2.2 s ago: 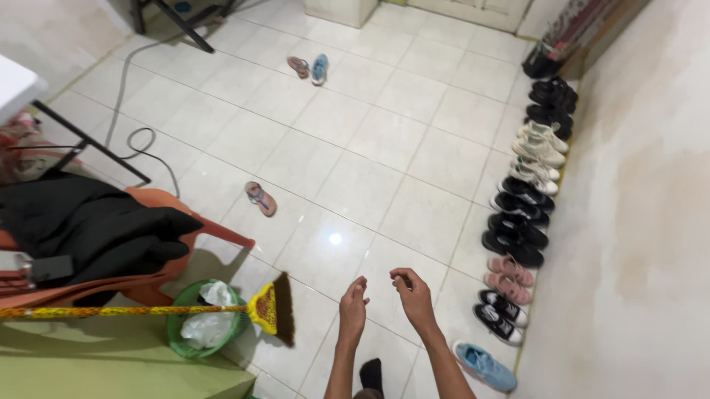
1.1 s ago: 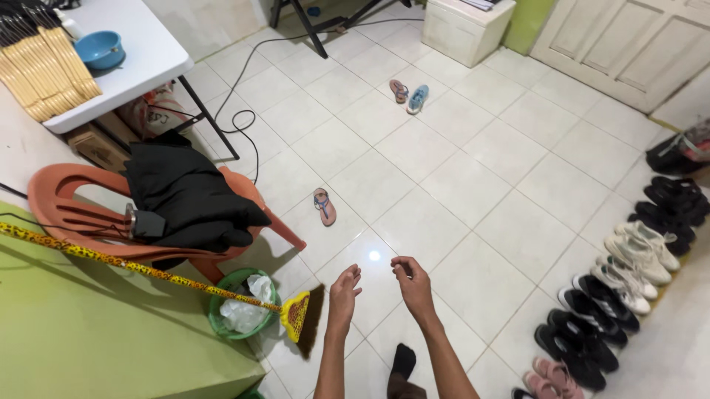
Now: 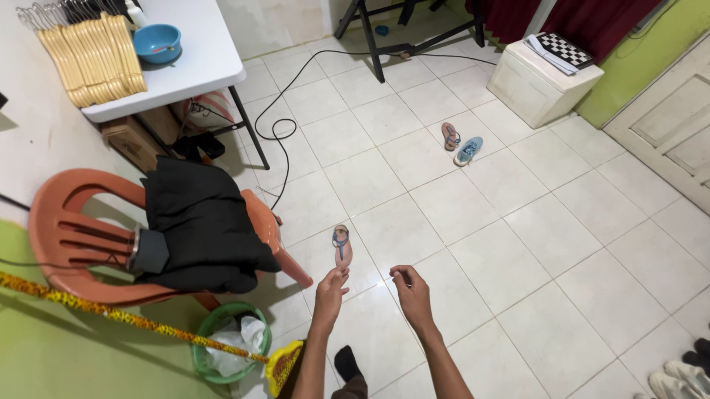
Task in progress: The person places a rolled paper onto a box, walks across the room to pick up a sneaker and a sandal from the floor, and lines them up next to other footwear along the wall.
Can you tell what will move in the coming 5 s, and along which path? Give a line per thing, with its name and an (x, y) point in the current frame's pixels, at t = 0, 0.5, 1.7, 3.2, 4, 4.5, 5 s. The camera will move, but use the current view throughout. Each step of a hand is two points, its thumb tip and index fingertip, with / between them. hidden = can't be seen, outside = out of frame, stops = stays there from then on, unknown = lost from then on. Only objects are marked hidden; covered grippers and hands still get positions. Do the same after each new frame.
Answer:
pink sandal with blue straps: (342, 245) (342, 245) (342, 245) (351, 244) (351, 224) (342, 219) (384, 188)
left hand: (338, 272)/(343, 268) (315, 249)/(323, 244) (326, 241)/(328, 238) (331, 252)/(316, 251) (349, 227)/(348, 229) (352, 209)/(347, 219) (393, 176)/(387, 196)
right hand: (395, 272)/(392, 271) (377, 251)/(375, 246) (388, 208)/(385, 210) (343, 255)/(344, 238) (353, 222)/(346, 227) (379, 202)/(385, 205) (400, 194)/(400, 191)

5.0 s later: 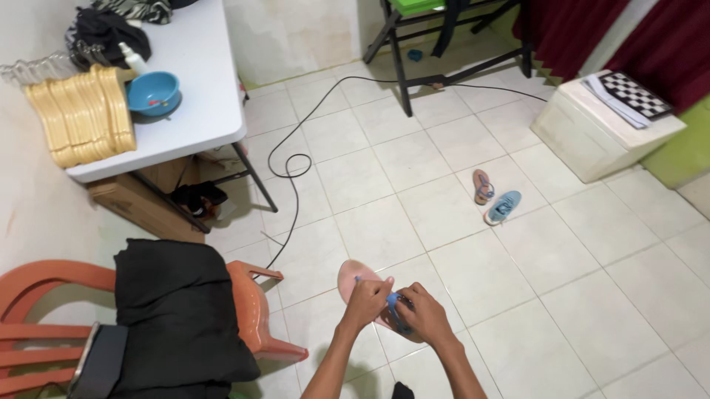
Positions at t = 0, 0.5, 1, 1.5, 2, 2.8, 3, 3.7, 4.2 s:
pink sandal with blue straps: (377, 297) (431, 293) (450, 283) (460, 274) (476, 333) outside outside outside outside
left hand: (391, 281)/(383, 300) (433, 290)/(427, 276) (454, 279)/(458, 279) (458, 273)/(455, 281) (481, 321)/(487, 328) outside outside outside outside
right hand: (397, 302)/(399, 295) (443, 285)/(438, 296) (469, 279)/(462, 290) (466, 288)/(457, 295) (493, 337)/(473, 335) outside outside outside outside

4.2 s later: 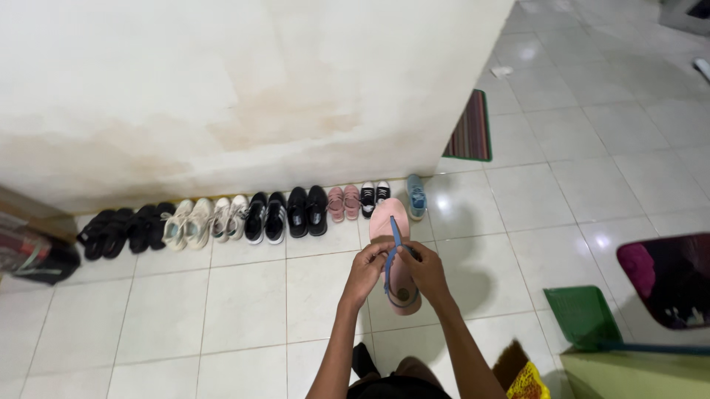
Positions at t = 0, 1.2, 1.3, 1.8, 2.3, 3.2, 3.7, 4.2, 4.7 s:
pink sandal with blue straps: (395, 256) (473, 213) (478, 211) (467, 176) (452, 165) (469, 137) (464, 150) (473, 157) (489, 162)
left hand: (384, 254)/(394, 247) (468, 210)/(469, 204) (473, 207)/(472, 199) (461, 193)/(449, 188) (453, 197)/(425, 186) (464, 167)/(434, 163) (458, 184)/(439, 171) (475, 193)/(457, 186) (494, 194)/(477, 190)
right hand: (401, 249)/(400, 248) (484, 199)/(480, 212) (484, 192)/(482, 205) (468, 171)/(459, 174) (452, 162)/(444, 167) (464, 142)/(465, 126) (462, 147)/(460, 143) (467, 157)/(462, 151) (478, 159)/(472, 155)

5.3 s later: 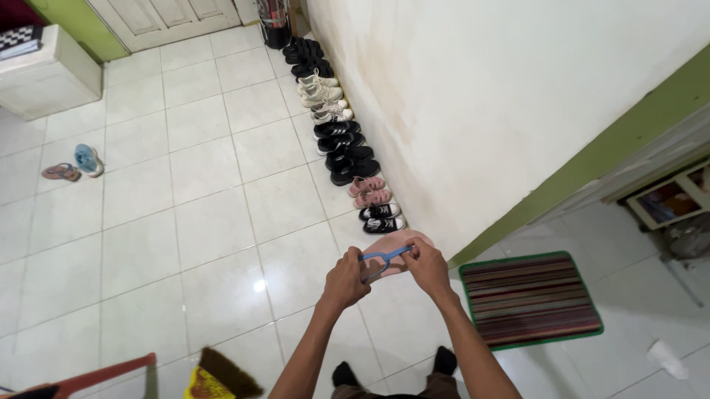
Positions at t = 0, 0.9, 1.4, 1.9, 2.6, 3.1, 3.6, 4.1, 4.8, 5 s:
pink sandal with blue straps: (390, 256) (414, 264) (411, 278) (410, 281) (408, 285) (403, 276) (403, 276) (403, 276) (403, 276) hidden
left hand: (366, 284)/(358, 259) (395, 285)/(390, 265) (396, 292)/(395, 278) (393, 295)/(394, 287) (392, 298)/(388, 287) (379, 289)/(371, 283) (340, 287)/(336, 283) (303, 291)/(297, 281) (204, 270)/(203, 261) (200, 255)/(221, 257)
right hand: (402, 253)/(407, 245) (424, 259)/(425, 253) (418, 273)/(419, 268) (415, 281)/(417, 276) (413, 286)/(414, 277) (396, 271)/(395, 264) (369, 263)/(367, 255) (321, 251)/(321, 235) (250, 224)/(257, 203) (236, 215)/(247, 209)

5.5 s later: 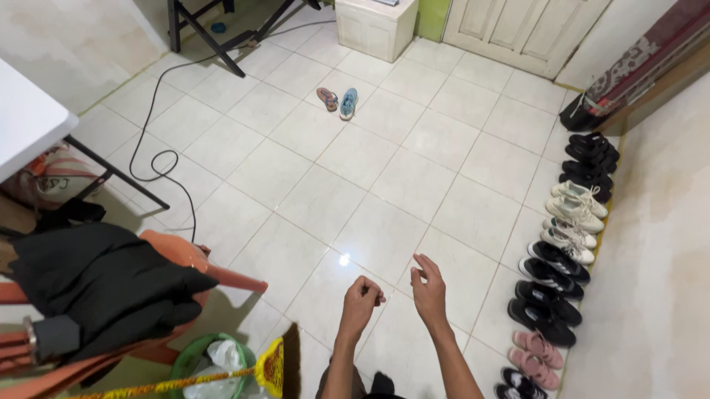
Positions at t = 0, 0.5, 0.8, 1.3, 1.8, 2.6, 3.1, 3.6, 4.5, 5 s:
left hand: (377, 284)/(378, 290) (360, 225)/(365, 231) (354, 208)/(356, 211) (337, 158)/(348, 163) (345, 117)/(350, 121) (307, 67)/(314, 74) (306, 49)/(314, 56) (315, 34)/(322, 43) (313, 12)/(318, 21) (312, 2)/(316, 11)
right hand: (413, 269)/(415, 256) (385, 216)/(389, 205) (383, 192)/(388, 181) (379, 139)/(383, 132) (370, 110)/(372, 104) (351, 65)/(349, 65) (347, 48)/(349, 47) (358, 38)/(360, 36) (351, 23)/(355, 24) (338, 22)/(343, 24)

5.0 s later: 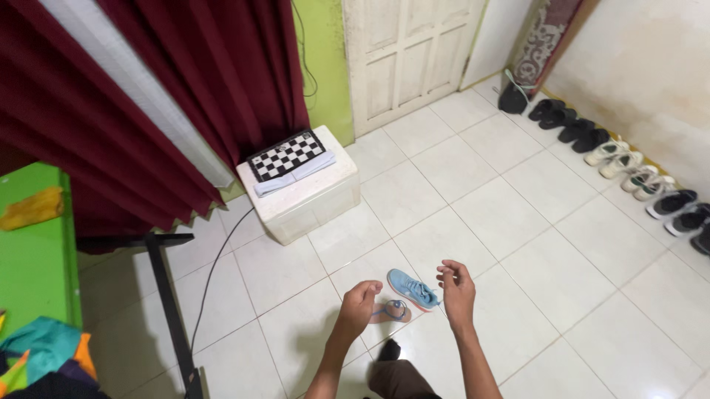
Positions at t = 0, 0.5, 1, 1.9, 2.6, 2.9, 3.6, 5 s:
pink sandal with blue straps: (386, 313) (386, 313) (386, 313) (386, 313) (386, 313) (386, 313) (386, 313) (399, 269)
light blue sneaker: (413, 289) (413, 289) (413, 289) (413, 289) (413, 289) (413, 289) (415, 295) (433, 295)
left hand: (372, 286)/(381, 286) (379, 256)/(386, 259) (404, 238)/(409, 243) (396, 229)/(401, 237) (407, 279)/(413, 278) (406, 292)/(412, 291) (398, 312)/(404, 312) (391, 293)/(396, 286)
right hand: (448, 269)/(443, 263) (463, 264)/(461, 259) (481, 267)/(479, 262) (458, 295)/(459, 292) (443, 322)/(445, 321) (440, 328)/(441, 327) (418, 320)/(430, 313) (420, 314)/(430, 317)

